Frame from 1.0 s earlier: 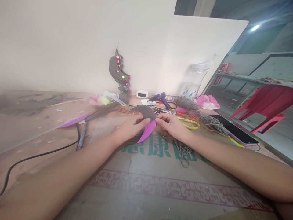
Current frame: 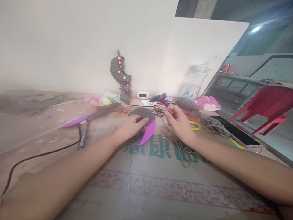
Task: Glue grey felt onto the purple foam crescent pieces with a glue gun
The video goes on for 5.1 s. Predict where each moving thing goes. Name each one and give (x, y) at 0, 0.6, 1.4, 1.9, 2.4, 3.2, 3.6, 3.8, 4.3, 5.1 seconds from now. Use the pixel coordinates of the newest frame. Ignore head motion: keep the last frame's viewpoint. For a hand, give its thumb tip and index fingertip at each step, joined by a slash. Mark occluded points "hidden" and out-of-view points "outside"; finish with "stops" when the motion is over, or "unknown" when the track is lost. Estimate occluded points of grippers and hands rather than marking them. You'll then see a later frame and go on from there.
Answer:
left hand: (149, 118)/(144, 127) (151, 120)/(144, 127) (151, 119)/(143, 127) (151, 120)/(144, 127) (151, 120)/(144, 128) (152, 121)/(145, 128) (152, 122)/(148, 129) (152, 124)/(147, 128) (152, 123)/(148, 129) (150, 121)/(146, 127)
right hand: (165, 112)/(162, 114) (154, 125)/(155, 129) (155, 122)/(157, 130) (157, 122)/(160, 129) (159, 117)/(159, 130) (155, 122)/(158, 130) (156, 122)/(159, 127) (156, 122)/(159, 128) (155, 123)/(157, 129) (158, 118)/(162, 125)

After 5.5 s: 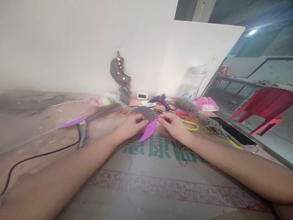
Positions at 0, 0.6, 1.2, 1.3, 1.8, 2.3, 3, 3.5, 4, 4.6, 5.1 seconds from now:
purple foam crescent partly wrapped in grey: (151, 121) (151, 122) (152, 120) (153, 118) (151, 120) (148, 117) (149, 117) (149, 118) (149, 119) (149, 118) (146, 117)
dark blue glue gun: (161, 100) (161, 100) (161, 100) (161, 100) (161, 100) (161, 100) (161, 100) (161, 100) (161, 100) (160, 98) (175, 104)
left hand: (149, 121)/(144, 127) (149, 122)/(145, 127) (150, 121)/(147, 126) (151, 121)/(147, 126) (149, 117)/(146, 127) (146, 115)/(142, 122) (145, 115)/(141, 122) (145, 115)/(140, 123) (144, 115)/(140, 122) (145, 114)/(141, 122) (142, 114)/(137, 120)
right hand: (158, 119)/(158, 122) (158, 119)/(157, 122) (156, 124)/(156, 129) (158, 121)/(160, 124) (160, 126)/(159, 129) (161, 121)/(161, 123) (162, 115)/(164, 118) (161, 115)/(161, 117) (170, 108)/(169, 102) (160, 103)/(161, 101) (167, 111)/(168, 112)

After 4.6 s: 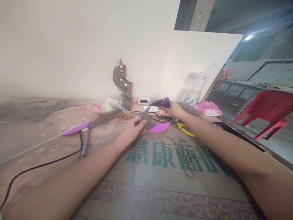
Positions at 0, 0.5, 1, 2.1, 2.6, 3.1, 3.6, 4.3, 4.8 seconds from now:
dark blue glue gun: (162, 103) (178, 112) (172, 131) (170, 133) (169, 133) (169, 132) (171, 130) (173, 128) (174, 126)
right hand: (162, 109)/(163, 106) (170, 118)/(170, 118) (165, 136)/(166, 129) (164, 138)/(165, 132) (164, 138)/(163, 132) (164, 137)/(164, 131) (165, 135)/(167, 130) (167, 133)/(171, 126) (167, 131)/(172, 127)

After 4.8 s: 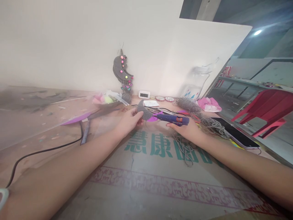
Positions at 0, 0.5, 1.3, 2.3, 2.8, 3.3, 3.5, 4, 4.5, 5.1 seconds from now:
purple foam crescent partly wrapped in grey: (147, 114) (147, 114) (149, 114) (149, 114) (149, 109) (150, 113) (149, 121) (154, 124) stops
dark blue glue gun: (174, 119) (174, 119) (178, 112) (163, 99) stops
loose grey twine: (185, 149) (185, 149) (185, 149) (185, 149) (186, 149) (188, 157) (186, 155) (187, 146) (183, 139) (184, 138)
left hand: (144, 113)/(142, 117) (145, 113)/(143, 117) (145, 113)/(142, 118) (145, 112)/(142, 117) (146, 112)/(144, 115) (146, 114)/(142, 107) (148, 118)/(149, 117) (154, 127)/(151, 120) (150, 120)/(148, 119) (149, 121)/(149, 119)
right hand: (167, 124)/(171, 121) (167, 123)/(171, 120) (172, 116)/(173, 117) (163, 101)/(165, 104) (157, 117)/(155, 116) (152, 132)/(149, 135) (156, 126)/(151, 129) (164, 112)/(160, 118) (163, 121)/(162, 123) (162, 121)/(163, 123)

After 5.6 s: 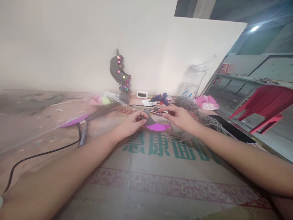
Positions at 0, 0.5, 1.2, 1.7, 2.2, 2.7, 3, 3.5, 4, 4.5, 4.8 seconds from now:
left hand: (147, 121)/(147, 119) (148, 122)/(148, 120) (150, 124)/(150, 122) (150, 126)/(152, 120) (149, 126)/(153, 120) (148, 126)/(153, 117) (151, 126)/(153, 120) (150, 121)/(152, 111) (150, 124)/(149, 112) (142, 115)/(145, 112) (143, 117)/(143, 113)
right hand: (162, 115)/(159, 113) (159, 124)/(156, 123) (157, 123)/(156, 126) (157, 121)/(157, 124) (157, 121)/(157, 125) (158, 120)/(159, 125) (158, 121)/(160, 126) (158, 120)/(160, 125) (155, 122)/(156, 127) stops

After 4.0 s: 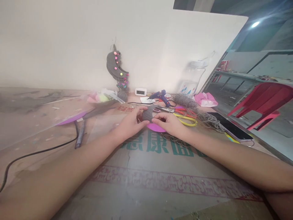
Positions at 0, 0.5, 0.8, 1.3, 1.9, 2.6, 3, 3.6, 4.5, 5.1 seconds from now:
left hand: (148, 122)/(148, 109) (140, 112)/(143, 109) (141, 114)/(141, 110) (141, 114)/(140, 111) (137, 115)/(140, 112) (141, 115)/(143, 112) (141, 111)/(144, 109) (143, 115)/(148, 106) (140, 114)/(143, 112) (141, 116)/(143, 113)

